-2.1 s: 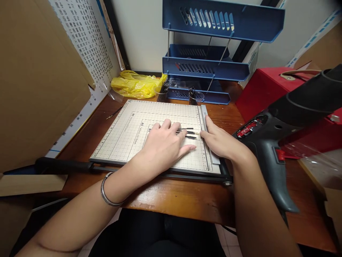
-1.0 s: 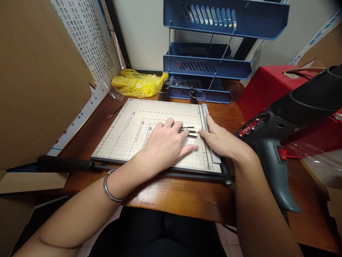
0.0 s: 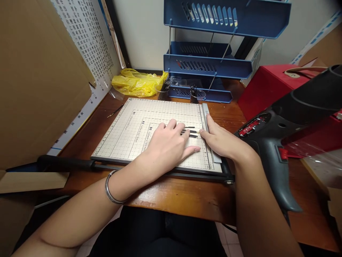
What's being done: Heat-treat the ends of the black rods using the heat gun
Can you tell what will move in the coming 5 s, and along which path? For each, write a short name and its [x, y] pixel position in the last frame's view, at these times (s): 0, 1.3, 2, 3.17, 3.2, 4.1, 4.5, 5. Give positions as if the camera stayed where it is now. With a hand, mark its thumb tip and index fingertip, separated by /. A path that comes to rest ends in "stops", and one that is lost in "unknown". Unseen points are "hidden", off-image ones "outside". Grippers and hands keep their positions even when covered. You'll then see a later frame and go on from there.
left hand: [200, 148]/[185, 136] [206, 151]/[191, 134] [203, 148]/[186, 138] [185, 136]/[184, 129] [185, 135]/[184, 129] [197, 144]/[185, 141] [198, 144]/[187, 140] [199, 146]/[187, 141]
right hand: [200, 128]/[208, 113] [201, 132]/[205, 119] [201, 129]/[207, 115] stops

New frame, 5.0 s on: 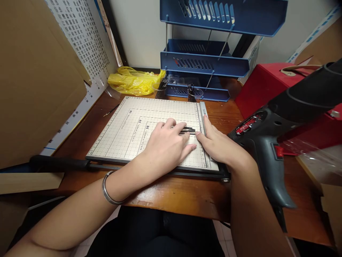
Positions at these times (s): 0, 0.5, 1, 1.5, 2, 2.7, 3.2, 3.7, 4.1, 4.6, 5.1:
bunch of thin black rods: [190, 131] [186, 131] [187, 132] [188, 133] [191, 132] [197, 134] [194, 133] [195, 134] [194, 134] [188, 133] [188, 132]
left hand: [195, 145]/[184, 139] [179, 134]/[181, 127] [177, 134]/[180, 133] [179, 134]/[181, 134] [198, 145]/[185, 131] [208, 157]/[198, 128] [209, 153]/[192, 130] [211, 162]/[193, 130] [208, 154]/[192, 127] [177, 132]/[175, 136] [177, 132]/[176, 138]

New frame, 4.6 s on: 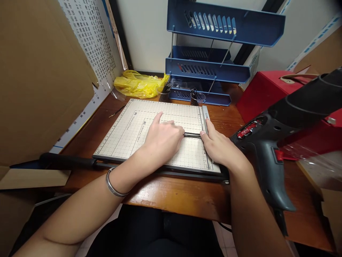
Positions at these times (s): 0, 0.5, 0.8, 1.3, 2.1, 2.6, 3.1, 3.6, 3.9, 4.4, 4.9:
bunch of thin black rods: [191, 135] [191, 135] [191, 135] [196, 135] [196, 135] [199, 136] [199, 136] [199, 136] [200, 136] [201, 136] [205, 137]
left hand: [180, 134]/[178, 138] [181, 134]/[179, 140] [181, 134]/[180, 140] [202, 151]/[192, 135] [213, 168]/[194, 132] [213, 169]/[196, 132] [213, 169]/[196, 131] [213, 169]/[198, 132] [215, 172]/[198, 133] [214, 171]/[199, 133] [213, 167]/[203, 136]
right hand: [202, 130]/[208, 119] [199, 129]/[208, 119] [201, 130]/[208, 118] [201, 131]/[208, 118] [201, 131]/[207, 118] [211, 126]/[206, 120] [206, 138]/[204, 135] [203, 137]/[204, 136] [203, 139]/[204, 136] [203, 137]/[204, 136] [210, 128]/[204, 128]

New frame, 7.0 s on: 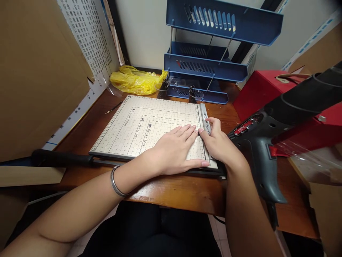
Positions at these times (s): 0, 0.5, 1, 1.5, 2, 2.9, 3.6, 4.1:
bunch of thin black rods: [199, 133] [199, 133] [199, 133] [198, 134] [193, 133] [190, 132] [186, 132] [186, 132]

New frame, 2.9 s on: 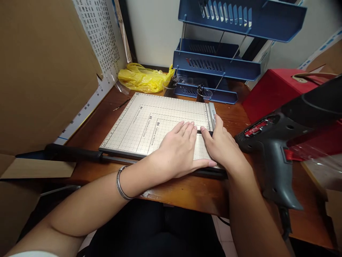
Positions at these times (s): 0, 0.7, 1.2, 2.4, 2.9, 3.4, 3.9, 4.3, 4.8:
left hand: [218, 166]/[197, 127] [216, 168]/[189, 127] [213, 166]/[188, 127] [209, 163]/[189, 125] unknown

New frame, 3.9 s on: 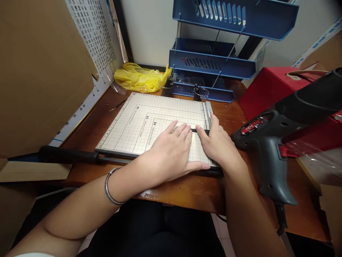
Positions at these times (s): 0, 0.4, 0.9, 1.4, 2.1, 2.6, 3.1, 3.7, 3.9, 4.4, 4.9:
bunch of thin black rods: [194, 131] [194, 130] [193, 130] [193, 130] [195, 130] [199, 131] stops
left hand: [211, 168]/[192, 130] [210, 165]/[193, 129] [209, 168]/[190, 129] [207, 166]/[190, 128] [208, 167]/[189, 129] [215, 172]/[197, 132] [216, 173]/[199, 131] stops
right hand: [199, 126]/[211, 115] [198, 126]/[211, 116] [199, 126]/[211, 116] [199, 126]/[211, 116] [206, 127]/[211, 117] [206, 127]/[210, 117] [211, 133]/[207, 126] [208, 131]/[207, 131] [205, 132]/[206, 131] [205, 128]/[206, 131] [206, 126]/[206, 130]

